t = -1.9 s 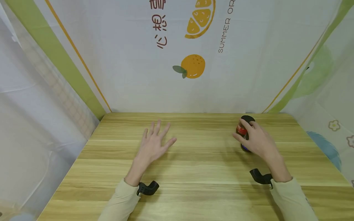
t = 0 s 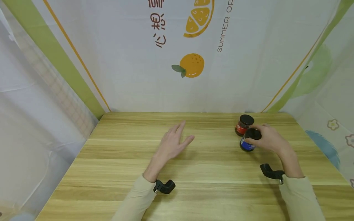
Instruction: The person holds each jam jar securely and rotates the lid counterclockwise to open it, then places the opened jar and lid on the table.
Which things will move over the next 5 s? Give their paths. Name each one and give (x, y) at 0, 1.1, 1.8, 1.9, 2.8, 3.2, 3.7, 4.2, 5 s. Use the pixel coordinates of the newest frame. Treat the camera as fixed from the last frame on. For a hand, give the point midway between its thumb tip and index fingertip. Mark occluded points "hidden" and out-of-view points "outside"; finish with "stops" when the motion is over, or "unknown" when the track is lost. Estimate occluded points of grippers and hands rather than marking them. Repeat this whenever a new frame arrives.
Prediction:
blue-label glass jam jar: (249, 142) (248, 142) (245, 143) (245, 143) (242, 144) (240, 144) (238, 144) stops
black jar lid with white lining: (254, 134) (253, 133) (249, 134) (249, 134) (245, 135) (243, 135) stops
left hand: (187, 128) (203, 131) (211, 133) (212, 134) (223, 141) (230, 144) (234, 144) (236, 143) (236, 141)
right hand: (245, 134) (245, 135) (242, 136) (242, 135) (238, 137) (236, 138) (235, 138) (236, 137) (235, 135)

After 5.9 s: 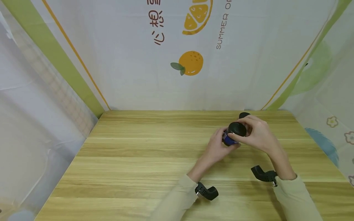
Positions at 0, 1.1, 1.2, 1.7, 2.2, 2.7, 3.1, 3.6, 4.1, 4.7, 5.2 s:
blue-label glass jam jar: (232, 137) (221, 139) (219, 140) (213, 144) (206, 147) (200, 147) (199, 147) (199, 148) (199, 148) (201, 151) (202, 152)
black jar lid with white lining: (237, 129) (227, 133) (226, 133) (220, 137) (214, 140) (207, 141) (207, 140) (207, 141) (207, 141) (208, 144) (209, 146)
left hand: (233, 136) (225, 138) (223, 139) (218, 143) (212, 148) (204, 148) (204, 148) (201, 148) (203, 150) (205, 154) (206, 157)
right hand: (231, 131) (221, 134) (219, 135) (212, 138) (206, 142) (199, 143) (199, 142) (199, 141) (198, 142) (198, 145) (200, 147)

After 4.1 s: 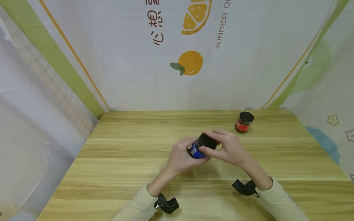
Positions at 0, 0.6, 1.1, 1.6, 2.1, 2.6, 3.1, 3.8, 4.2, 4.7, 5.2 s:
blue-label glass jam jar: (199, 148) (202, 151) (202, 152) (203, 157) (202, 157) (200, 148) (199, 147) (199, 148) (200, 150) (200, 154) (200, 156)
black jar lid with white lining: (208, 141) (209, 144) (209, 146) (208, 150) (208, 149) (207, 140) (208, 141) (209, 142) (210, 145) (211, 148) (210, 151)
left hand: (203, 150) (205, 154) (207, 157) (205, 163) (204, 163) (204, 151) (202, 150) (202, 151) (203, 153) (205, 158) (204, 163)
right hand: (198, 142) (199, 145) (200, 147) (200, 151) (201, 148) (204, 139) (203, 142) (204, 144) (204, 146) (205, 150) (204, 153)

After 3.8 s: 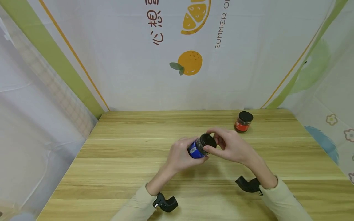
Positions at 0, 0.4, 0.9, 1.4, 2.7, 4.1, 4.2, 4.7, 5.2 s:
blue-label glass jam jar: (199, 148) (199, 150) (200, 153) (200, 156) (195, 143) (187, 137) (187, 136) (183, 134) (178, 132)
black jar lid with white lining: (209, 142) (209, 144) (210, 148) (209, 150) (208, 137) (200, 123) (200, 124) stops
left hand: (202, 151) (202, 153) (204, 157) (204, 162) (198, 147) (190, 138) (189, 137) (185, 136) (181, 133)
right hand: (203, 143) (203, 146) (204, 150) (204, 152) (203, 139) (196, 123) stops

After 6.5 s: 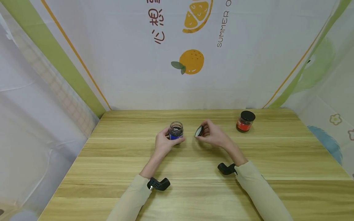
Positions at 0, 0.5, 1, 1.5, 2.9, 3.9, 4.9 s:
left hand: (178, 133) (177, 134) (177, 134) (177, 132) (176, 130) (173, 124) (171, 117)
right hand: (196, 133) (196, 134) (196, 135) (198, 136) (199, 134) (202, 126) (217, 115)

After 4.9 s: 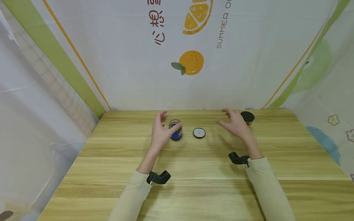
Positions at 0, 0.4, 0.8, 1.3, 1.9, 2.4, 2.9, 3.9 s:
left hand: (171, 117) (172, 115) (175, 114) (182, 114) (192, 116) (199, 117) (205, 119) (214, 122)
right hand: (217, 115) (222, 114) (226, 113) (233, 111) (238, 112) (240, 113) (241, 114) (239, 118)

